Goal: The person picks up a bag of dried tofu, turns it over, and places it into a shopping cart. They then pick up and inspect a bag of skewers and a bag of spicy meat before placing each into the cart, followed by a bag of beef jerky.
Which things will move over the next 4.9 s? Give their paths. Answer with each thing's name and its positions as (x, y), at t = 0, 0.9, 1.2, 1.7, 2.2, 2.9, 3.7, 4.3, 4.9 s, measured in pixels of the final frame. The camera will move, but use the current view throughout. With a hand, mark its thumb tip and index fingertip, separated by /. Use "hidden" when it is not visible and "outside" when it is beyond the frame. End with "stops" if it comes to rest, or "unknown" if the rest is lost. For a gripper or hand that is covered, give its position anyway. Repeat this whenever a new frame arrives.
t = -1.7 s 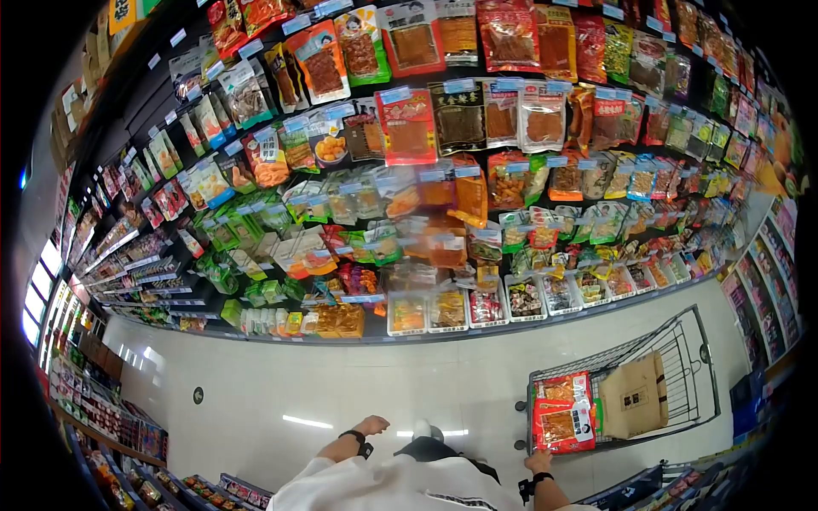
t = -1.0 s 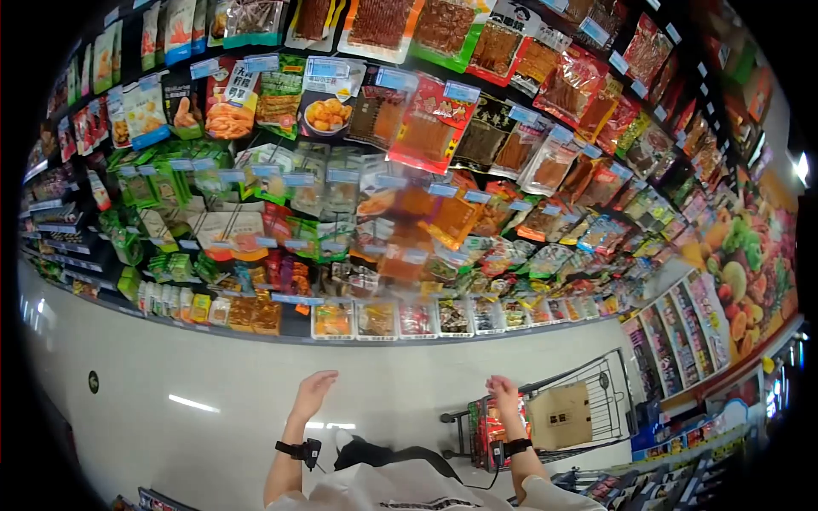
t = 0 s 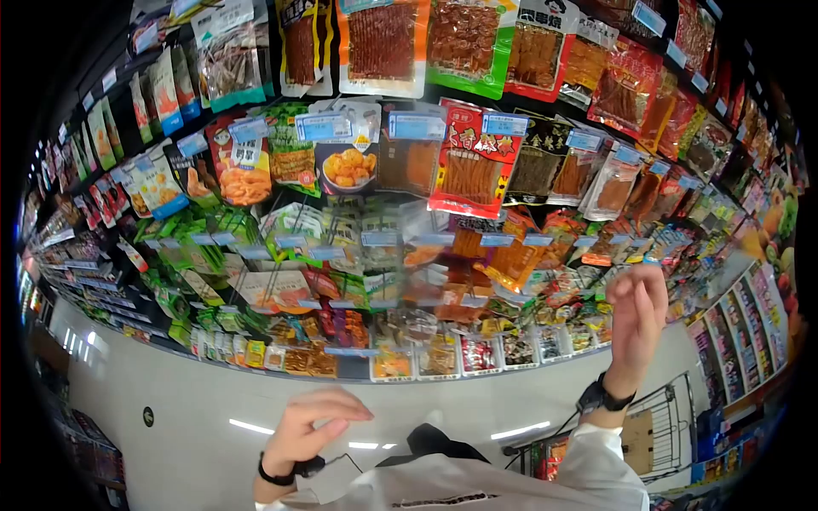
green and white bag of skewers: (468, 38) (468, 33) (480, 35) (495, 31) (496, 26) (491, 52) (402, 307) (581, 483) hidden
left hand: (349, 422)/(362, 417) (447, 105)/(453, 105) (440, 101)/(443, 85) (449, 75)/(431, 41) (440, 72)/(428, 44) (455, 119)/(404, 58) (358, 352)/(332, 282) (524, 508)/(568, 417) unknown
right hand: (642, 285)/(633, 269) (501, 75)/(504, 69) (520, 66)/(513, 68) (557, 61)/(542, 58) (563, 55)/(547, 47) (556, 100)/(538, 87) (453, 318)/(438, 284) (631, 473)/(619, 411) unknown

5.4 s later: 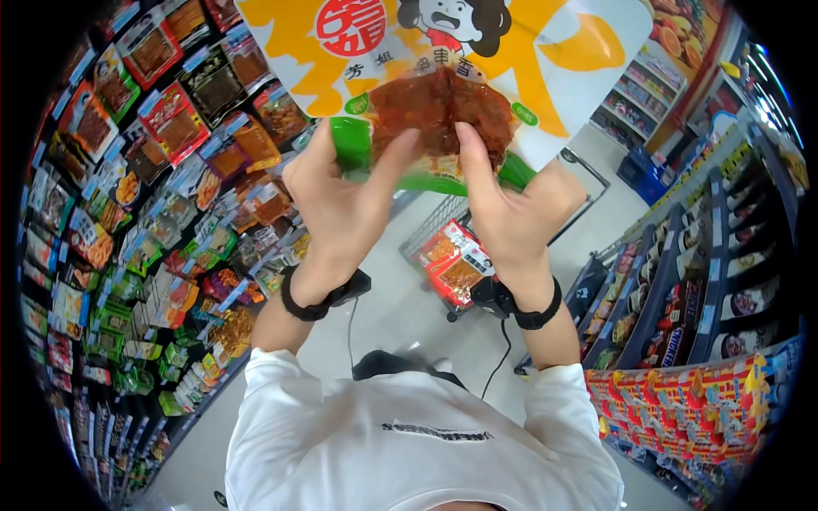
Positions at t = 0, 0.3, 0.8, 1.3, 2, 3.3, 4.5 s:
green and white bag of skewers: (441, 96) (503, 109) (479, 82) (418, 82) (418, 78) (391, 98) (381, 108)
left hand: (405, 135)/(379, 117) (468, 124)/(461, 97) (449, 89)/(456, 75) (398, 95)/(401, 82) (404, 104)/(402, 94) (380, 120)/(405, 112) (355, 119)/(385, 106)
right hand: (462, 132)/(489, 124) (535, 127)/(533, 110) (498, 92)/(501, 82) (427, 95)/(441, 80) (426, 92)/(455, 55) (367, 146)/(374, 109) (381, 132)/(381, 100)

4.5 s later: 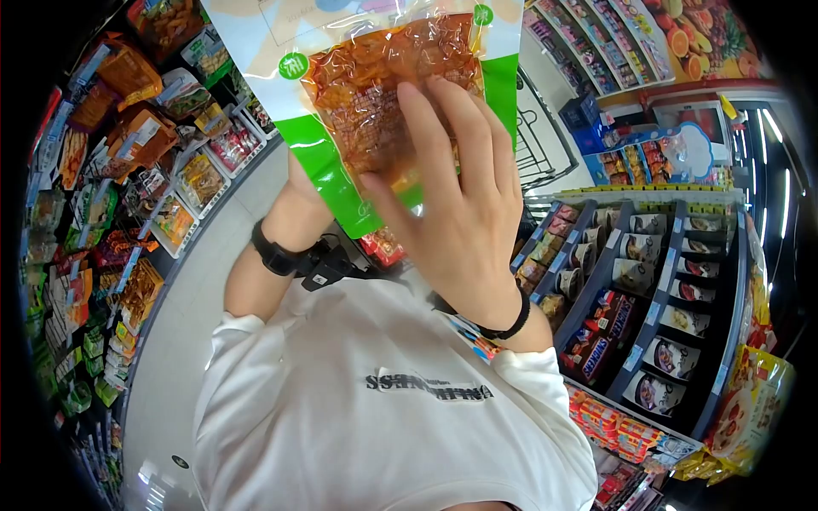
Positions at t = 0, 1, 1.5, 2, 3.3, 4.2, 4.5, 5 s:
green and white bag of skewers: (390, 89) (382, 84) (384, 91) (387, 112) (399, 221) (369, 195) stops
red and white snack bag: (386, 245) (386, 245) (386, 245) (386, 245) (386, 245) (413, 217) (407, 219) (405, 220)
left hand: (306, 91)/(387, 69) (295, 84)/(382, 65) (299, 85)/(386, 60) (302, 101)/(381, 73) (382, 218)/(375, 201) (361, 215)/(351, 213) stops
right hand: (387, 173)/(413, 93) (415, 143)/(440, 78) (421, 141)/(433, 84) (433, 144)/(426, 91) (400, 232)/(423, 227) (370, 251)/(371, 251) (385, 252)/(384, 250) (392, 245)/(380, 244)

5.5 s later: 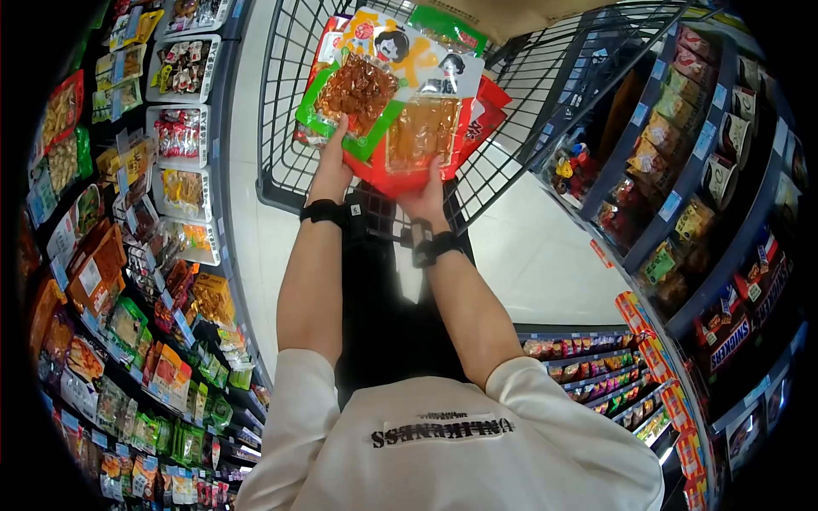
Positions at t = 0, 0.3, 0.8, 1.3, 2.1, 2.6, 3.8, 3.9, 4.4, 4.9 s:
red and white snack bag: (424, 125) (442, 104) hidden hidden hidden hidden hidden hidden hidden hidden
wire shopping cart: (441, 77) (441, 77) (441, 77) (441, 77) (461, 12) (475, 73) (415, 149) (414, 179) (377, 304) (365, 360)
left hand: (344, 116)/(351, 116) (343, 106)/(348, 108) (402, 52)/(399, 44) (398, 136)/(375, 114) (382, 189)/(352, 180) (386, 215)/(352, 218) (333, 387)/(332, 381) (336, 391)/(335, 384) (335, 399)/(332, 393) (360, 403)/(360, 399)
right hand: (442, 158)/(415, 149) (455, 141)/(429, 133) (497, 93)/(489, 79) (421, 163)/(429, 155) (420, 211)/(419, 199) (420, 235)/(422, 221) (410, 277)/(408, 261) (406, 287)/(406, 269) (394, 322)/(396, 302) (371, 343)/(372, 324)

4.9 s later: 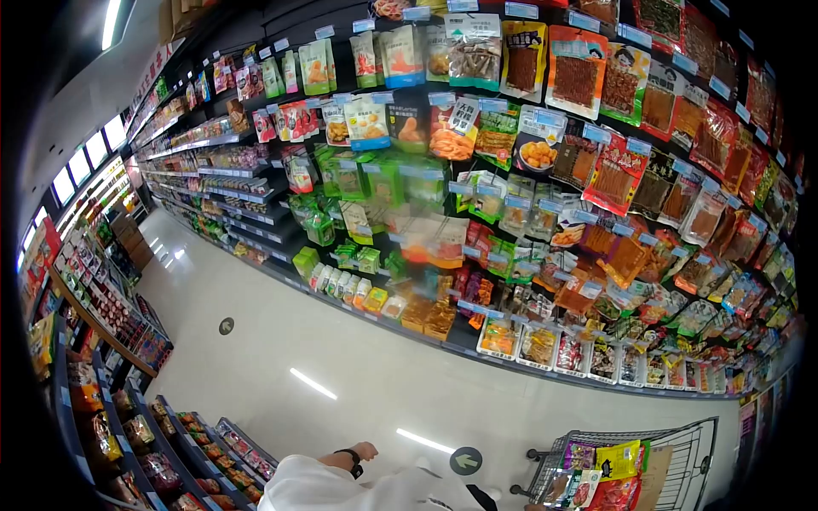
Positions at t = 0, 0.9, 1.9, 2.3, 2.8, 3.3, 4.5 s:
wire shopping cart: (626, 473) (628, 473) (641, 483) (645, 478) (661, 471) (679, 460) (718, 450)
left hand: (377, 457)/(376, 456) (459, 426)/(456, 425) (539, 442)/(534, 441) (587, 457)/(594, 452) (605, 464)/(605, 462) (625, 465)/(625, 464) (697, 446)/(696, 445)
right hand: (517, 486)/(520, 486) (529, 506)/(535, 506) (554, 510)/(559, 508) outside (588, 502)/(588, 502) (619, 496)/(616, 502) (692, 473)/(692, 476)

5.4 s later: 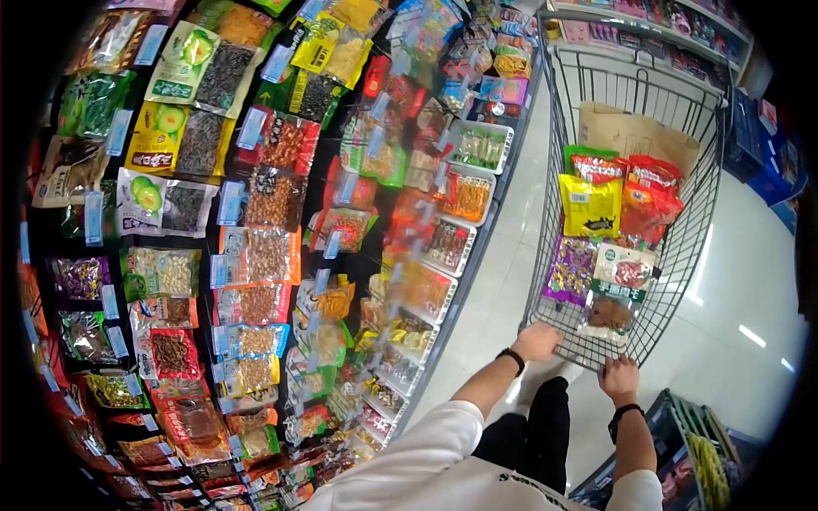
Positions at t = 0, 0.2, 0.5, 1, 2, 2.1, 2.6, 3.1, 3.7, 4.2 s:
white and green beef jerky bag: (619, 290) (619, 290) (619, 290) (619, 290) (619, 290) (619, 290) (619, 290) (620, 194) (502, 108) (265, 500)
wire shopping cart: (626, 204) (625, 160) (621, 115) (603, 64) (614, 122) (613, 126) (612, 141) (613, 145) (630, 82) (691, 95)
left hand: (552, 352)/(554, 342) (563, 320)/(566, 309) (576, 271)/(575, 265) (581, 206)/(579, 201) (580, 255)/(578, 246) (582, 258)/(580, 245) (602, 223)/(590, 212) (605, 211)/(601, 212) (472, 194)/(476, 194) (374, 420)/(381, 416)
right hand: (605, 368)/(611, 369) (618, 334)/(624, 336) (630, 287)/(636, 289) (635, 220)/(641, 221) (640, 260)/(644, 261) (638, 263)/(643, 265) (634, 272)/(640, 270) (634, 267)/(637, 267) (626, 266)/(626, 261) (449, 335)/(435, 317)

